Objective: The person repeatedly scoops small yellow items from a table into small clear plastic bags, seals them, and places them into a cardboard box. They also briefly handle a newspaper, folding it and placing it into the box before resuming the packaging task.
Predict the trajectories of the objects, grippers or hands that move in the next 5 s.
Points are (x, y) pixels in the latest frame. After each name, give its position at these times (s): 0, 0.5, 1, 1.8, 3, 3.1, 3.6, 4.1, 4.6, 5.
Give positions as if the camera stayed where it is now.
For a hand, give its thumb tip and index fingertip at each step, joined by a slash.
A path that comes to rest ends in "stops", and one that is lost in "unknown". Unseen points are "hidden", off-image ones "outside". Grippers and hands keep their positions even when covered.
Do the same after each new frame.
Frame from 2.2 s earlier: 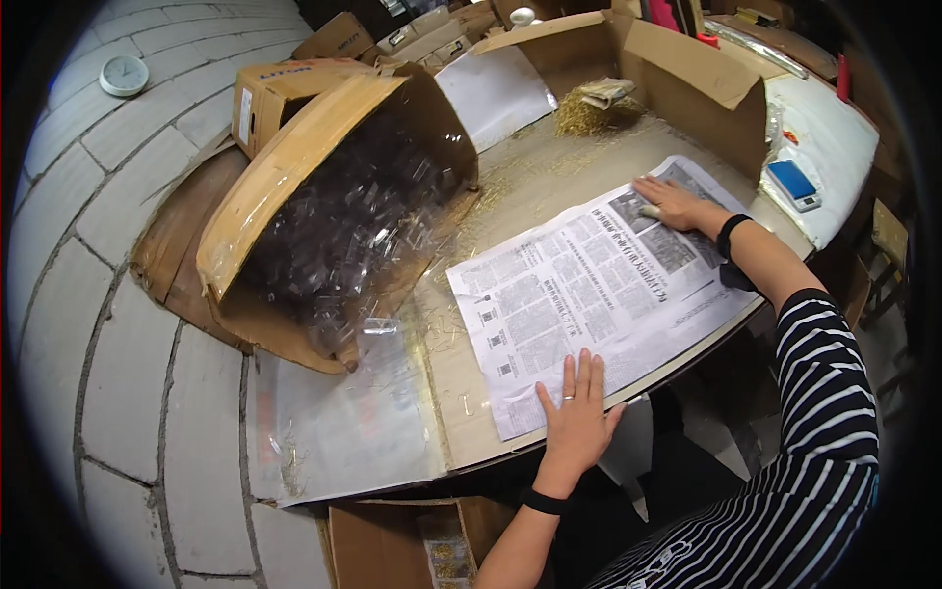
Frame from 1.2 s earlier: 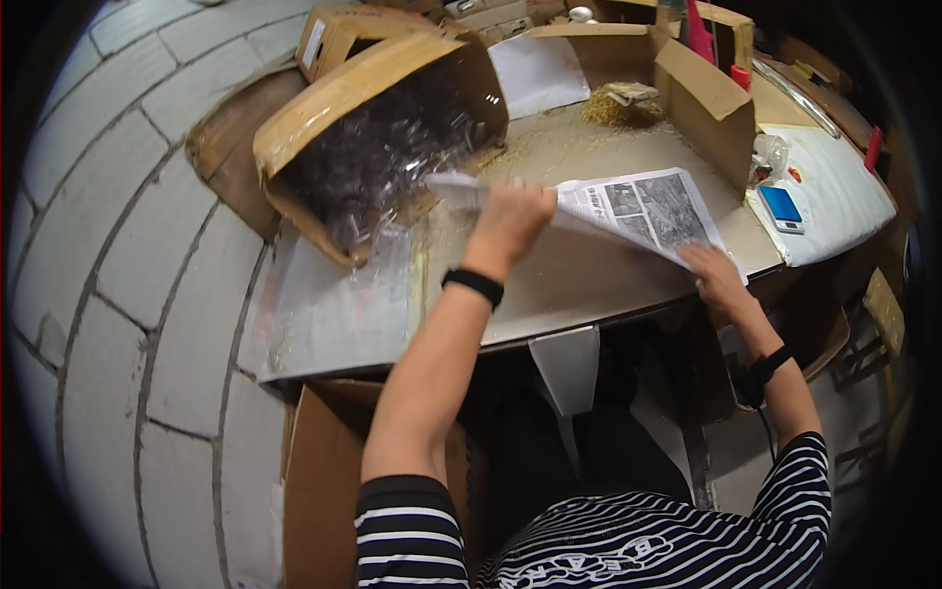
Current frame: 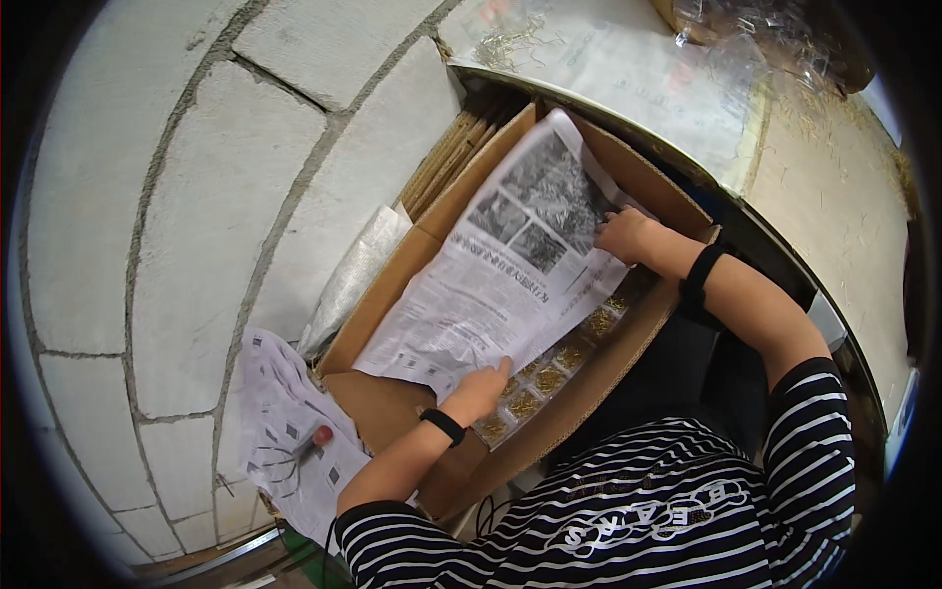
folded newspaper sheet: (493, 265) (533, 301) (536, 291) (623, 286) stops
small clear plastic box: hidden hidden hidden hidden (809, 170) (816, 221) stops
small clear plastic box: hidden hidden hidden hidden (809, 170) (816, 221) stops
left hand: (489, 395)/(503, 360) (546, 373)/(543, 346) (607, 302)/(631, 273) (618, 237)/(625, 231) (810, 172)/(806, 154) (812, 201)/(812, 184) (771, 196)/(764, 179) (785, 185)/(773, 168) (803, 214)/(804, 203) (812, 237)/(805, 199)
right hand: (619, 251)/(608, 245) (743, 273)/(734, 226) (783, 352)/(784, 315) (850, 234)/(855, 207) (868, 268)/(869, 256) (841, 233)/(841, 220) (797, 200)/(796, 197) (778, 185)/(780, 188) (825, 221)/(824, 203) (827, 234)/(827, 227)

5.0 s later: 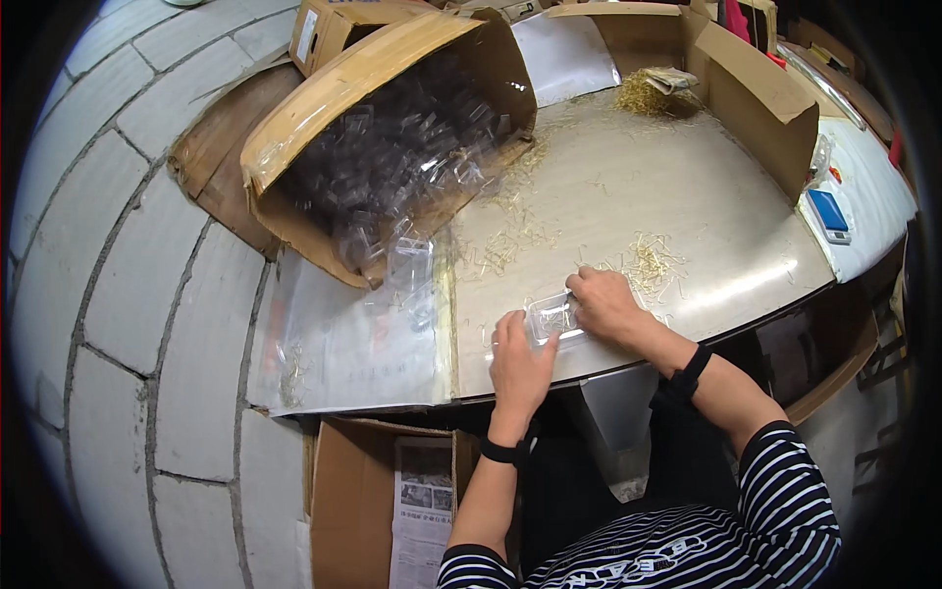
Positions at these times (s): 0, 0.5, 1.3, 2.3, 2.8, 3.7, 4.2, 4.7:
small clear plastic box: (551, 320) (548, 321) (548, 317) (537, 328) (523, 302) (510, 324) (503, 332) (503, 322)
small clear plastic box: (551, 320) (547, 321) (547, 317) (537, 329) (522, 302) (508, 320) (501, 330) (507, 309)
left hand: (554, 335)/(525, 316) (566, 340)/(547, 327) (563, 338)/(545, 327) (563, 335)/(518, 290) (513, 331)/(488, 315) (497, 327)/(503, 323) (491, 308)/(500, 323) (488, 309)/(494, 320)
right hand: (579, 303)/(576, 296) (566, 309)/(545, 301) (559, 300)/(560, 299) (544, 328)/(535, 311) (543, 293)/(535, 290) (510, 318)/(515, 320) (510, 323)/(509, 321) (504, 326)/(508, 320)

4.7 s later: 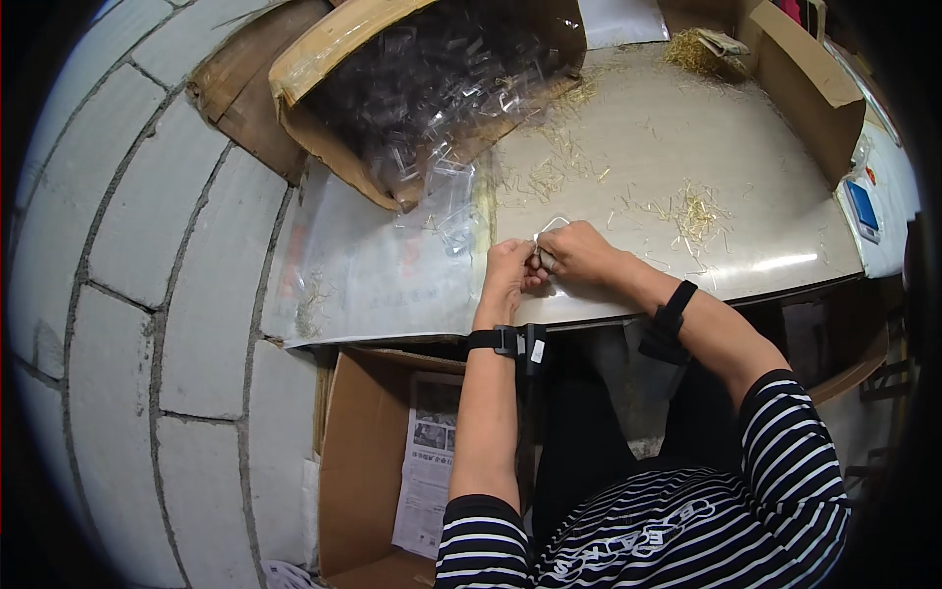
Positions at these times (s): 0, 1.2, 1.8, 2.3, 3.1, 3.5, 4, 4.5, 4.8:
small clear plastic box: (545, 253) (579, 374) (647, 408) (644, 414) (640, 431) (638, 421) (601, 426) (615, 417) (614, 420)
small clear plastic box: (551, 240) (509, 249) stops
bunch of small gold pins: (693, 216) (693, 216) (641, 266) (665, 373) (636, 431) (634, 420) (597, 427) (614, 417) (614, 419)
left hand: (529, 239)/(535, 251) (550, 365)/(566, 356) (633, 377)/(649, 376) (623, 379)/(641, 380) (622, 401)/(641, 407) (613, 391)/(637, 393) (589, 412)/(598, 408) (595, 402)/(613, 401) (596, 400)/(614, 402)
right hand: (546, 257)/(550, 252) (705, 247)/(713, 218) (630, 237)/(623, 209) (677, 342)/(668, 315) (668, 417)/(663, 399) (662, 408)/(655, 391) (685, 309)/(708, 263) (553, 185)/(563, 151) (580, 241)/(569, 209)

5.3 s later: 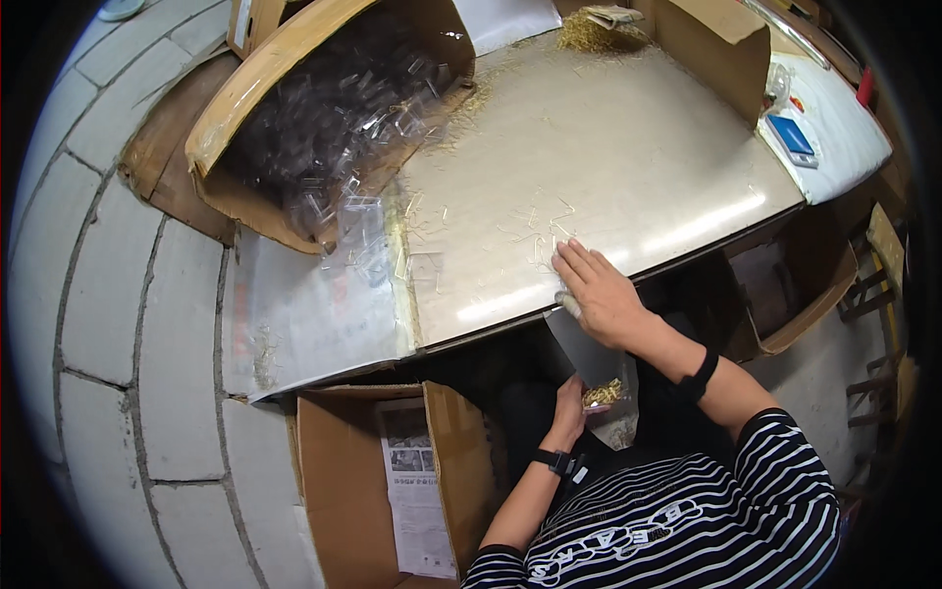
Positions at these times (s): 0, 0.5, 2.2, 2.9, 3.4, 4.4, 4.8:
small clear plastic box: (603, 395) (602, 405) (599, 400) (575, 395) (577, 397) (572, 405) (573, 396)
bunch of small gold pins: (602, 393) (601, 403) (596, 403) (575, 396) (576, 400) (570, 402) (569, 386)
left hand: (579, 372)/(595, 371) (578, 379)/(601, 385) (569, 374)/(590, 372) (556, 374)/(568, 366) (555, 384)/(566, 375) (548, 375)/(563, 364) (541, 372)/(566, 360)
right hand: (568, 299)/(560, 260) (657, 380)/(640, 367) (603, 382)/(594, 365) (595, 383)/(577, 359) (603, 389)/(592, 361) (569, 415)/(553, 365) (574, 391)/(551, 346)

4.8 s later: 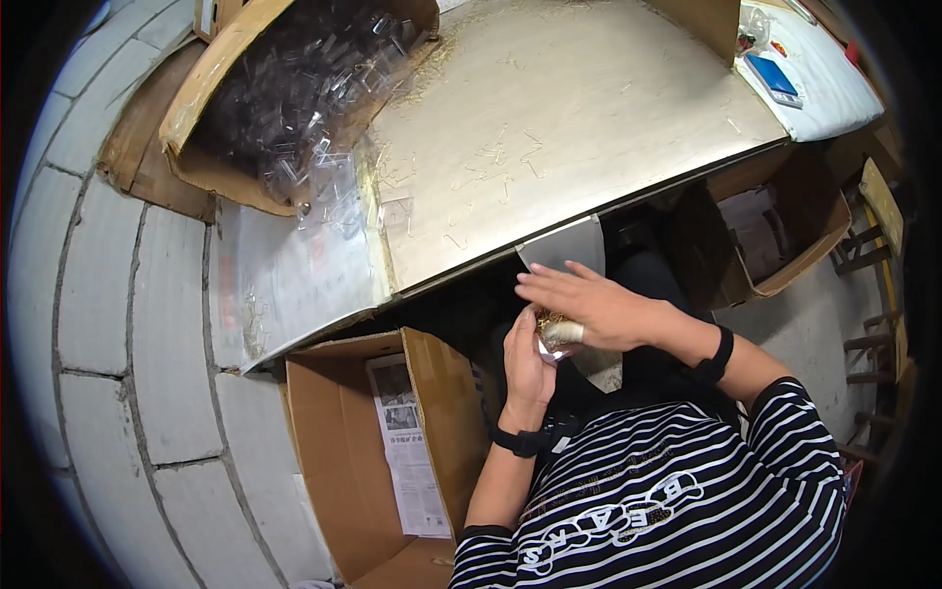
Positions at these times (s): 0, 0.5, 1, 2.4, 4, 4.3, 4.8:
small clear plastic box: (555, 333) (559, 319) (540, 307) (472, 357) (473, 363) hidden hidden
bunch of small gold pins: (551, 322) (556, 320) (529, 318) (473, 356) (473, 363) hidden hidden
bunch of small gold pins: (429, 66) (429, 66) (429, 66) (429, 66) (429, 66) (429, 66) (450, 79)
left hand: (521, 308)/(547, 296) (524, 315)/(544, 298) (549, 334)/(529, 289) (462, 367)/(462, 361) (474, 368)/(481, 367) (362, 360)/(374, 363) (433, 235)/(409, 198)
right hand: (555, 326)/(528, 280) (601, 333)/(591, 313) (579, 352)/(545, 306) (578, 312)/(551, 303) (575, 324)/(547, 317) (499, 116)/(495, 109) (439, 93)/(440, 66)

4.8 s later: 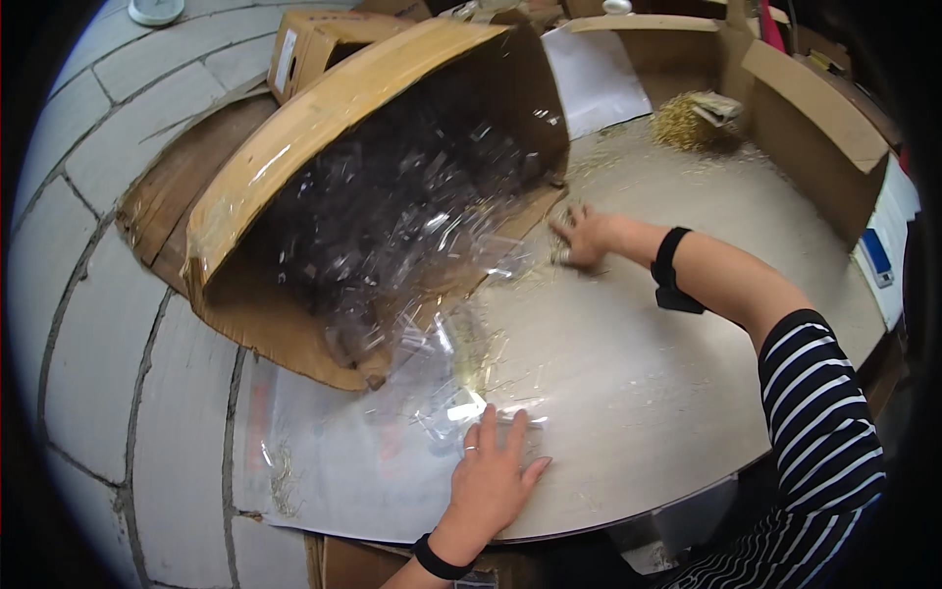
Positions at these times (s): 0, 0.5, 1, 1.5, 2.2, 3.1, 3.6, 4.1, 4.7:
small clear plastic box: (508, 430) (585, 467) (657, 539) (631, 562) (671, 540) (665, 580) (636, 575) (639, 558) (680, 553)
bunch of small gold pins: (568, 243) (681, 368) (709, 383) (657, 381) (674, 538) (670, 586) (637, 580) (641, 563) (682, 557)
left hand: (546, 466)/(520, 415) (603, 489)/(560, 438) (650, 550)/(618, 519) (623, 551)/(616, 533) (643, 523)/(667, 513) (646, 553)/(669, 549) (610, 570)/(631, 556) (621, 547)/(635, 539) (653, 523)/(671, 518)
right hand: (553, 258)/(553, 218) (685, 380)/(669, 335) (686, 512)/(682, 500) (659, 372)/(655, 331) (750, 509)/(747, 493) (690, 583)/(674, 573) (687, 502)/(687, 469) (657, 430)/(640, 409) (711, 551)/(697, 541)

